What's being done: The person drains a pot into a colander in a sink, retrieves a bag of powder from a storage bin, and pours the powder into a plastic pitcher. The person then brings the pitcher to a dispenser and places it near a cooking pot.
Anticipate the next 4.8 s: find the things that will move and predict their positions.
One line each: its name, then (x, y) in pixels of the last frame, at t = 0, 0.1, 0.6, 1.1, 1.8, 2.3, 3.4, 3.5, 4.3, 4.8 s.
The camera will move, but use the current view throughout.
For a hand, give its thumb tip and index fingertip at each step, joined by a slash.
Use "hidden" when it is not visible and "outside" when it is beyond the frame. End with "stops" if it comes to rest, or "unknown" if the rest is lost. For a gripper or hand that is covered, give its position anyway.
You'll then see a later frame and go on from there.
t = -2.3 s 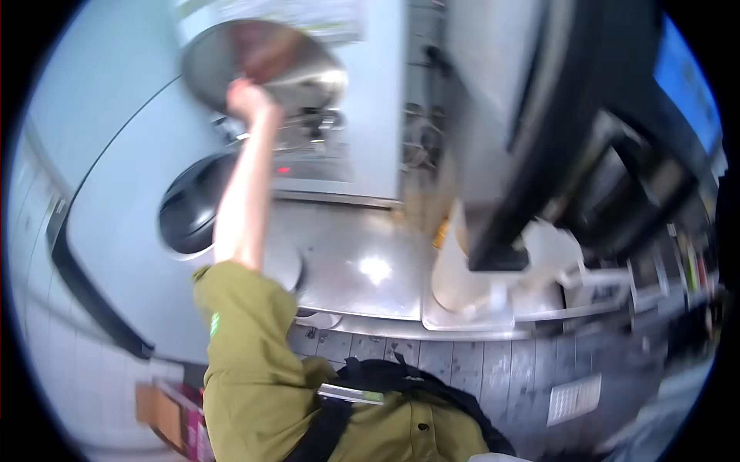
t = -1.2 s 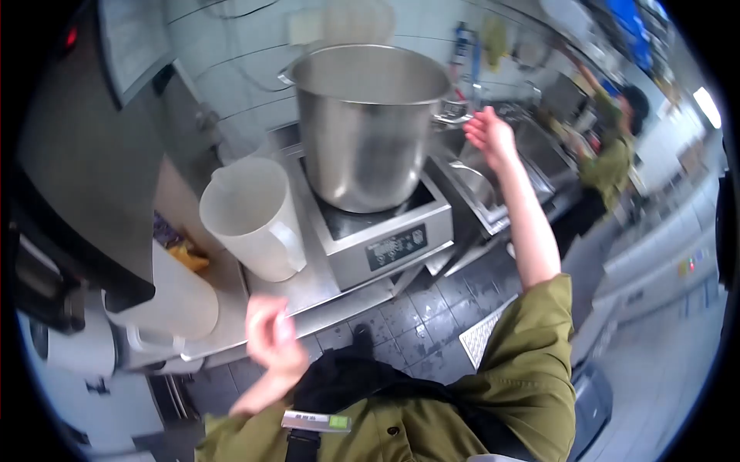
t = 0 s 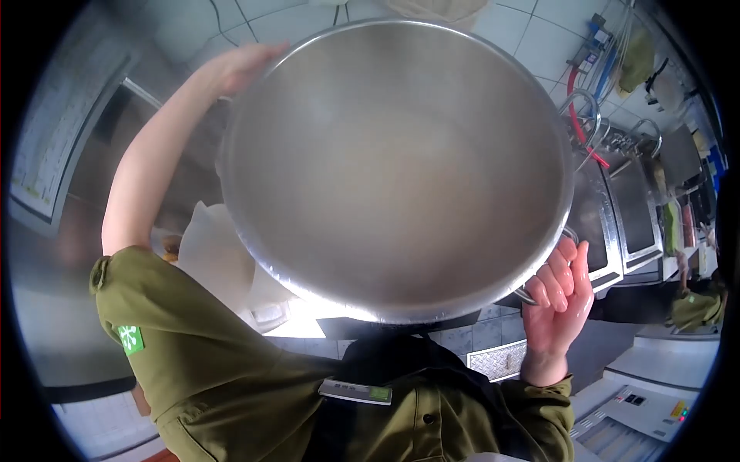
large stainless steel stockpot: (397, 171) (396, 173) (408, 168) (457, 206) (604, 331) (610, 347) (621, 320) (621, 318) (623, 310) (623, 308)
left hand: (283, 47)/(293, 63) (292, 49)/(299, 64) (283, 63)/(298, 78) (286, 108)/(294, 129) (603, 261)/(604, 282) (584, 309)/(586, 323) (582, 279)/(587, 288) (582, 278)/(588, 287) (577, 278)/(583, 287) (573, 280)/(580, 288)
right hand: (588, 244)/(578, 257) (586, 246)/(577, 261) (601, 215)/(595, 223) (618, 206)/(618, 214) (672, 348)/(671, 360) (657, 354)/(652, 352) (670, 299)/(670, 304) (670, 294)/(670, 299) (670, 277)/(671, 283) (668, 270)/(671, 277)

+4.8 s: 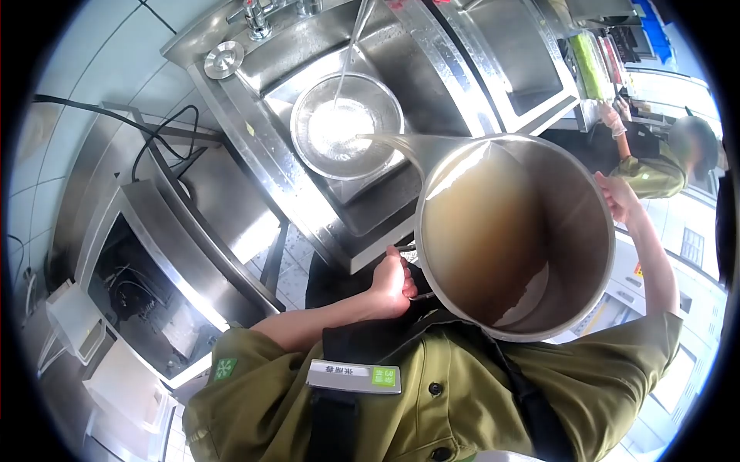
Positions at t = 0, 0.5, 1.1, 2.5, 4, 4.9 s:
large stainless steel stockpot: (515, 237) (513, 236) (512, 237) (507, 227) (501, 214) (495, 205)
left hand: (391, 245)/(400, 263) (393, 247)/(394, 267) (386, 246)/(396, 263) (384, 248)/(388, 264) (374, 249)/(378, 258) (373, 244)/(377, 253)
right hand: (598, 172)/(603, 188) (595, 166)/(603, 182) (594, 159)/(598, 173) (589, 146)/(589, 150) (585, 124)/(587, 128) (579, 107)/(582, 109)

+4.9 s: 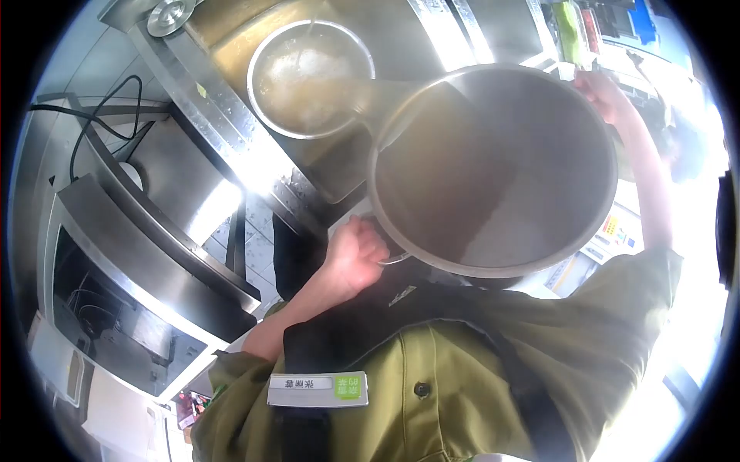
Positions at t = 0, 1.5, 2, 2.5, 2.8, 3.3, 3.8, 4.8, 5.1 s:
large stainless steel stockpot: (493, 171) (487, 166) (483, 161) (475, 157) (468, 155) (466, 163) (455, 151) (450, 145) (448, 149)
left hand: (355, 215)/(362, 226) (360, 214)/(356, 222) (354, 211)/(354, 222) (348, 211)/(348, 218) (346, 212)/(344, 213) (341, 210)/(334, 213) (326, 198)/(324, 197) (319, 197)/(312, 197) (322, 201)/(313, 205)
right hand: (577, 80)/(580, 82) (566, 69)/(570, 68) (562, 63)/(566, 62) (550, 51)/(550, 51) (545, 43)/(546, 42) (543, 35)/(540, 34) (520, 15)/(523, 15) (494, 1)/(491, 2) (498, 3)/(498, 4)

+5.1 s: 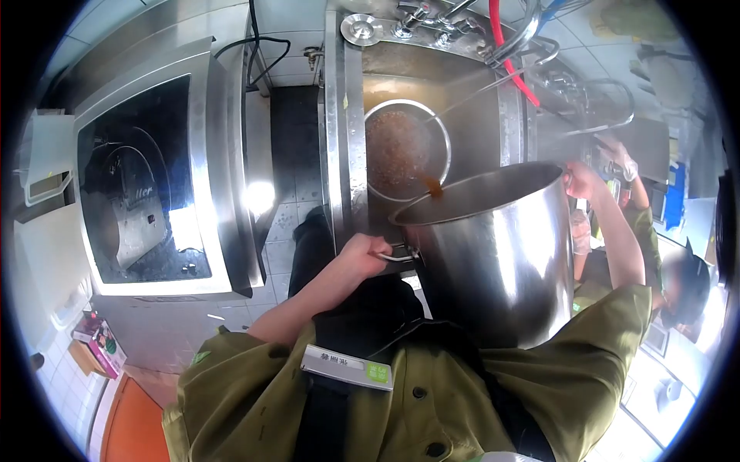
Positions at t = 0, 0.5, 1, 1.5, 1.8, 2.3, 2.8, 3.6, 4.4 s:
large stainless steel stockpot: (486, 248) (490, 258) (488, 339) (413, 443) (99, 306) (52, 199) (57, 203) stops
left hand: (379, 239)/(370, 237) (382, 239)/(374, 238) (399, 297)/(403, 308) outside unknown
right hand: (561, 165)/(561, 166) (580, 187)/(581, 189) (583, 349)/(580, 351) (587, 398)/(579, 396) outside unknown

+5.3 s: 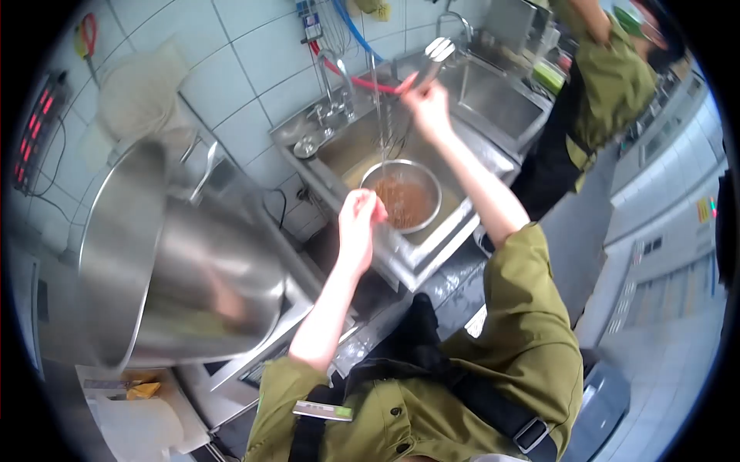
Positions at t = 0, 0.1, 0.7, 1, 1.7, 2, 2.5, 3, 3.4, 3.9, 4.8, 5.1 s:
small clear measuring pitcher with yellow mark: (144, 301) (144, 301) (144, 301) (144, 301) (144, 301) (141, 300) (166, 427) (341, 397) (517, 214) (500, 80) (469, 104) (472, 105)
long steel whisk: (410, 102) (394, 105) (392, 131) (395, 97) (130, 42) (58, 295) (100, 372) (105, 385) stops
left hand: (369, 199)/(374, 200) (372, 156)/(383, 160) (395, 127)/(389, 123) (388, 100)/(397, 101) (129, 409)/(135, 403) (124, 316)/(133, 322) outside outside/(339, 461) (538, 216)/(536, 212) (510, 73)/(513, 78) (474, 75)/(476, 85) (455, 78)/(461, 87)
right hand: (404, 96)/(405, 93) (387, 114)/(383, 108) (403, 133)/(397, 141) (402, 126)/(389, 97) unknown

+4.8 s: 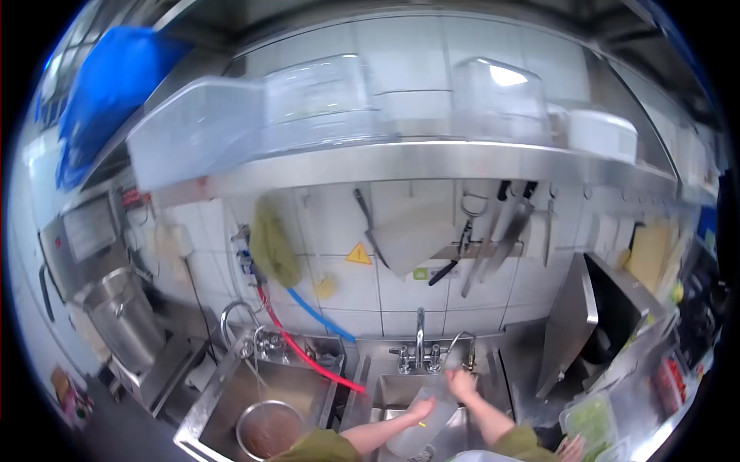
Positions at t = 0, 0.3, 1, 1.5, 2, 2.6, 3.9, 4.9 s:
small clear measuring pitcher with yellow mark: (422, 422) (412, 427) (423, 426) (412, 439) (413, 454) outside hidden hidden
left hand: (435, 398)/(433, 410) (404, 389)/(408, 403) (419, 402)/(408, 394) (374, 427)/(378, 431) (361, 426)/(361, 438) outside unknown
right hand: (448, 373)/(453, 373) (423, 400)/(427, 411) (461, 361)/(462, 362) (466, 366)/(472, 369) unknown

